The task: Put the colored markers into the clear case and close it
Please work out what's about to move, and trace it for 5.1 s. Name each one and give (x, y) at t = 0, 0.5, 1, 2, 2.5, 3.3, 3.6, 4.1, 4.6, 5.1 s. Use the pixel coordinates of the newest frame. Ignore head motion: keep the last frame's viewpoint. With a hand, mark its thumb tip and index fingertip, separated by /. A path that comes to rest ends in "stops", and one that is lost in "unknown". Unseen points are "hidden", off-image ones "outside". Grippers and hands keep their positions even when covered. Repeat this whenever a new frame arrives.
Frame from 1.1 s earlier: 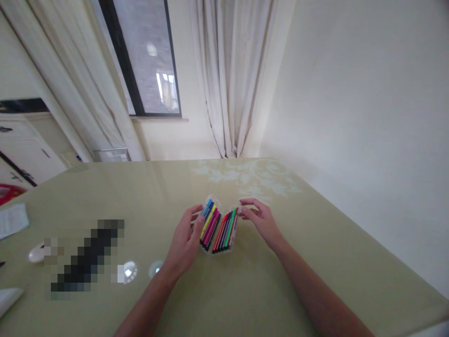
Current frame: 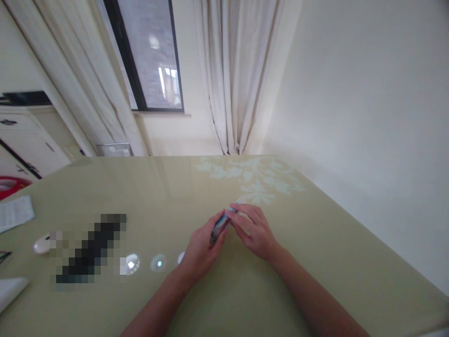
right hand: (236, 223)/(227, 212) (234, 233)/(222, 226) (228, 234)/(217, 222) (228, 232)/(218, 222) (229, 234)/(218, 225) (223, 236)/(215, 221) (231, 228)/(224, 213) (240, 215)/(235, 205) stops

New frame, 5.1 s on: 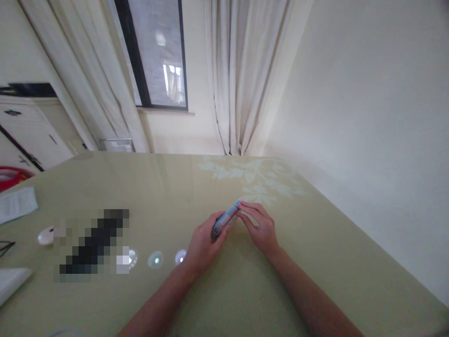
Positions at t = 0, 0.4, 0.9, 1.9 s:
clear case of colored markers: (227, 221) (230, 219) (232, 222) (278, 210)
left hand: (228, 226)/(227, 214) (229, 230)/(226, 215) (234, 239)/(232, 218) (230, 235)/(235, 233)
right hand: (241, 214)/(237, 206) (243, 209)/(246, 196) (242, 208)/(234, 210) (271, 205)/(283, 204)

